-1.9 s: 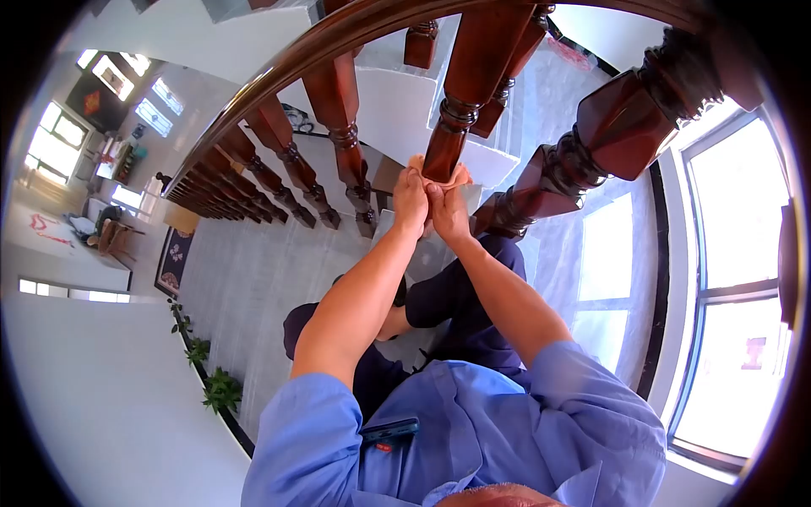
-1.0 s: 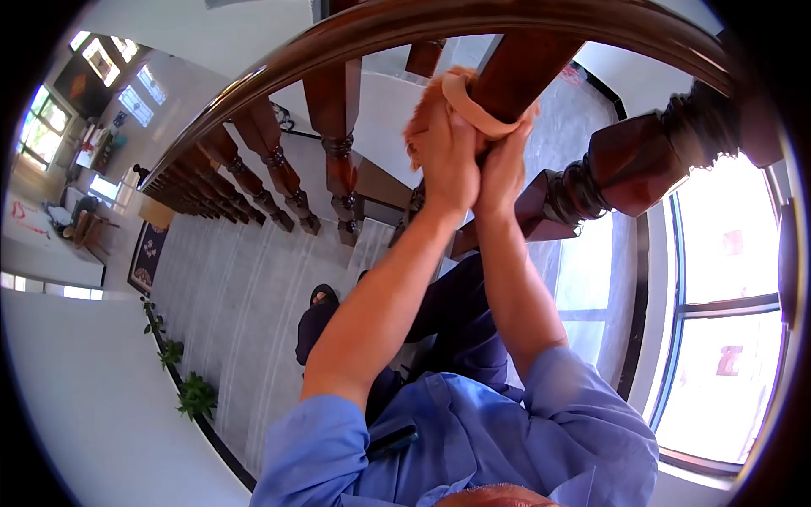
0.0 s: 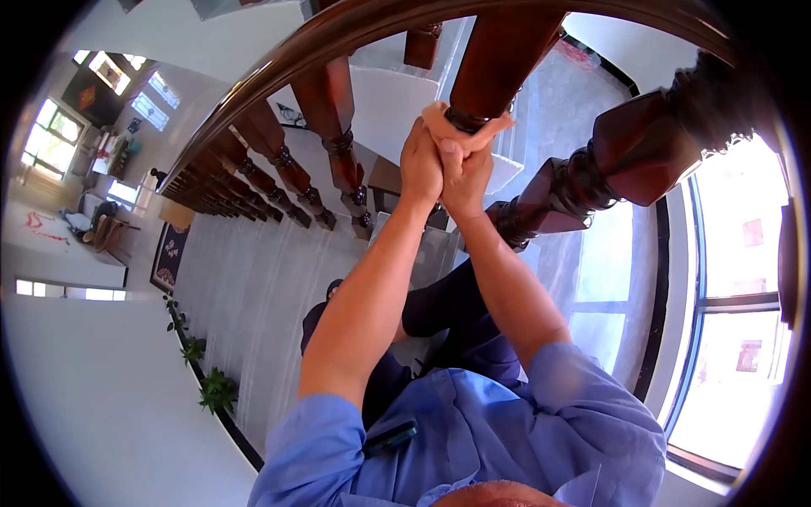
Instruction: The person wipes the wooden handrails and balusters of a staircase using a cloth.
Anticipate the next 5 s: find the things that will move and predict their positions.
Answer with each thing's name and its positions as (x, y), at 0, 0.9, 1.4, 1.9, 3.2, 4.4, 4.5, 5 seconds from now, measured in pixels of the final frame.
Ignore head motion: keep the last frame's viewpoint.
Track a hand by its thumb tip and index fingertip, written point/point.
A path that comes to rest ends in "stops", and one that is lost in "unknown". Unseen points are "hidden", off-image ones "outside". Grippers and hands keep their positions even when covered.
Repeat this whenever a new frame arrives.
orange cleaning cloth: (461, 137) (435, 205) (441, 201) (586, 228) (664, 188) (641, 171) (600, 193) (527, 237)
left hand: (432, 117)/(445, 108) (417, 179)/(419, 169) (422, 190)/(418, 183) (572, 186)/(561, 172) (671, 202)/(657, 130) (640, 175)/(625, 132) (606, 193)/(593, 160) (530, 232)/(530, 212)
right hand: (439, 136)/(463, 113) (428, 199)/(431, 183) (443, 213)/(443, 195) (603, 241)/(617, 229) (672, 174)/(658, 155) (649, 164)/(654, 149) (598, 186)/(610, 165) (526, 238)/(527, 222)

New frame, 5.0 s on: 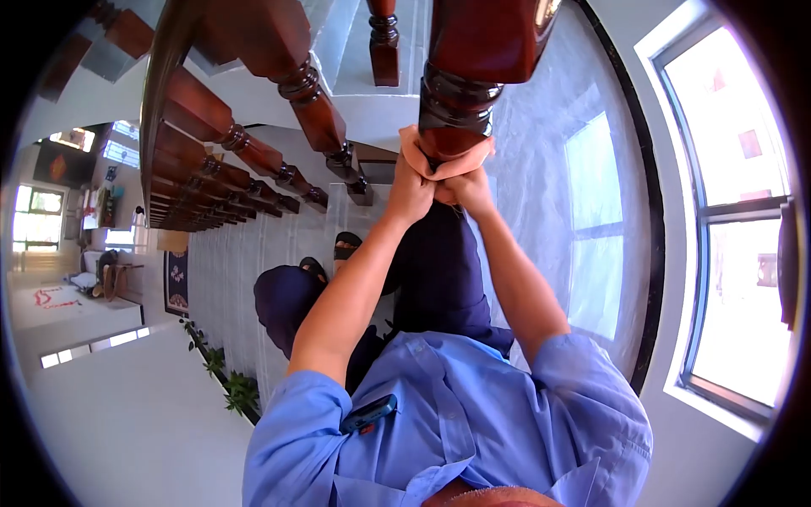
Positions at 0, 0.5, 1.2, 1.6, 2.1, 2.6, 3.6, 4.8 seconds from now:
orange cleaning cloth: (444, 167) (444, 165) (430, 152) (394, 160) outside (197, 77) (223, 5) (153, 116)
left hand: (441, 160)/(436, 140) (434, 165)/(422, 118) (450, 156)/(418, 111) (351, 135)/(351, 124) unknown
right hand: (446, 169)/(445, 151) (429, 165)/(430, 160) (462, 126)/(463, 112) (422, 137)/(428, 117) unknown

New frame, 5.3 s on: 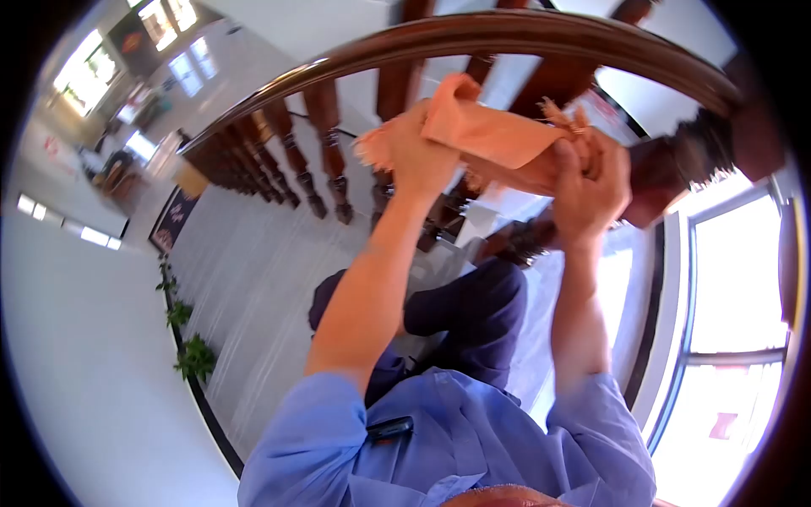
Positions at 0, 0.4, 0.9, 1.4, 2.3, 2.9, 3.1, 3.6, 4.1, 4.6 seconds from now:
orange cleaning cloth: (492, 139) (542, 105) (498, 104) (456, 156) (399, 110) (381, 104) (388, 147) (393, 168) (516, 125) (512, 107)
left hand: (461, 113)/(456, 110) (532, 88)/(530, 71) (502, 98)/(507, 89) (470, 152)/(465, 159) (344, 86)/(359, 78) (363, 90)/(377, 85) (366, 118)/(381, 122) (364, 133)/(373, 142) (491, 93)/(499, 82) (488, 102)/(500, 103)
right hand: (554, 138)/(582, 129) (613, 99)/(628, 100) (563, 95)/(559, 79) (487, 166)/(505, 144) (443, 121)/(466, 98) (386, 99)/(428, 72) (377, 152)/(405, 128) (406, 184)/(415, 180) (551, 149)/(562, 139) (527, 103)/(544, 96)

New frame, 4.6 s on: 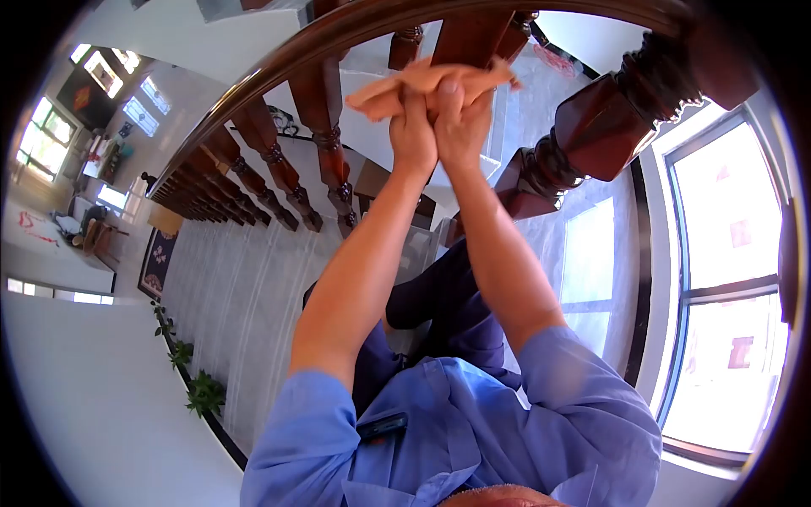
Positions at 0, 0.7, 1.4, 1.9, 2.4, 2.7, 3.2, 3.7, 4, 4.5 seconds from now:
orange cleaning cloth: (435, 82) (411, 185) (433, 124) (439, 99) (431, 77) (427, 125) (472, 71) (561, 5) (358, 30) (232, 70)
left hand: (408, 83)/(425, 81) (403, 162)/(409, 168) (434, 124)/(430, 104) (411, 79)/(426, 63) (410, 67)/(433, 57) (412, 107)/(424, 109) (414, 77)/(424, 83) outside (340, 17)/(328, 10) (233, 72)/(219, 84)
right hand: (443, 74)/(467, 62) (404, 187)/(416, 168) (449, 91)/(440, 76) (459, 93)/(458, 79) (429, 80)/(469, 55) (425, 131)/(419, 119) (504, 50)/(507, 32) outside outside (230, 77)/(242, 68)

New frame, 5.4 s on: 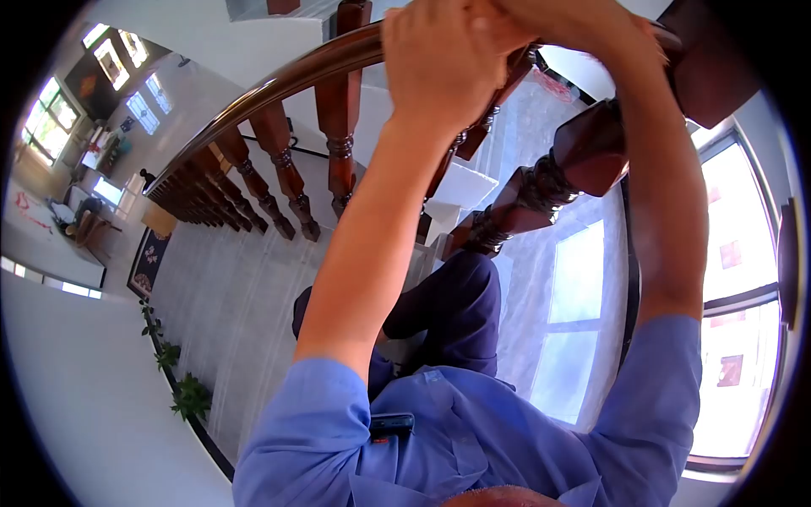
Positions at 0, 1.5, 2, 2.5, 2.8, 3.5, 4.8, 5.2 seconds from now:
orange cleaning cloth: (509, 28) (477, 93) (483, 56) (461, 112) (457, 120) (426, 193) (405, 231) (402, 229)
left hand: (495, 11)/outside (435, 79)/(421, 63) (443, 53)/(465, 50) (422, 95)/(441, 89) (424, 108)/(433, 96) (391, 174)/(409, 168) (384, 216)/(396, 217) (385, 215)/(396, 217)
right hand: outside/(515, 0) (492, 78)/(509, 69) (484, 42)/(487, 43) (454, 102)/(469, 92) (445, 120)/(450, 102) (414, 193)/(416, 176) (395, 228)/(401, 218) (390, 227)/(394, 221)

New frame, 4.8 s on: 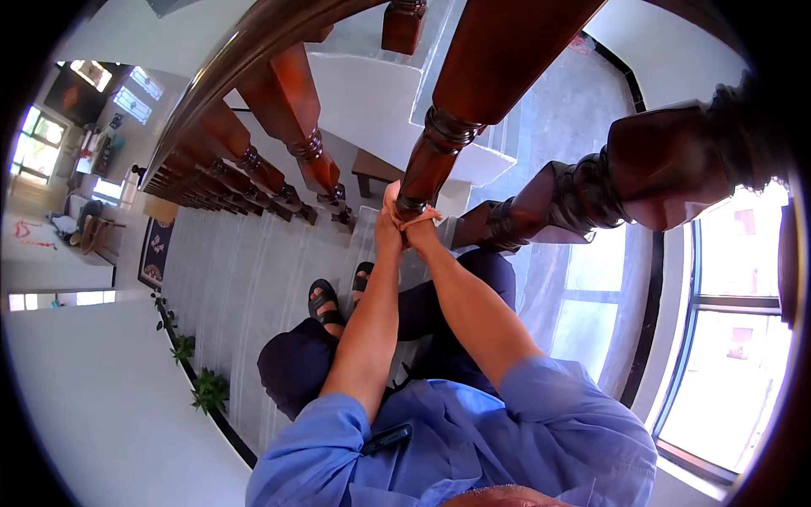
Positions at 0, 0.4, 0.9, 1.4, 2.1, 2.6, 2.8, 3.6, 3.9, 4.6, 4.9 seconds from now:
orange cleaning cloth: (409, 218) (406, 218) (428, 182) (503, 27) (445, 165) (507, 249) (588, 228) (605, 220) (608, 226) (754, 191) (757, 172)
left hand: (383, 205)/(398, 204) (384, 204)/(398, 203) (379, 160)/(406, 161) outside (412, 138)/(453, 134) (506, 210)/(499, 188) (578, 166)/(567, 153) (624, 212)/(600, 152) (614, 155)/(588, 102) unknown
right hand: (398, 213)/(405, 200) (391, 219)/(396, 209) (434, 180)/(438, 157) (558, 2)/outside (447, 169)/(442, 141) (509, 255)/(510, 252) (609, 248)/(616, 240) (642, 187)/(634, 172) (642, 224)/(647, 204) unknown

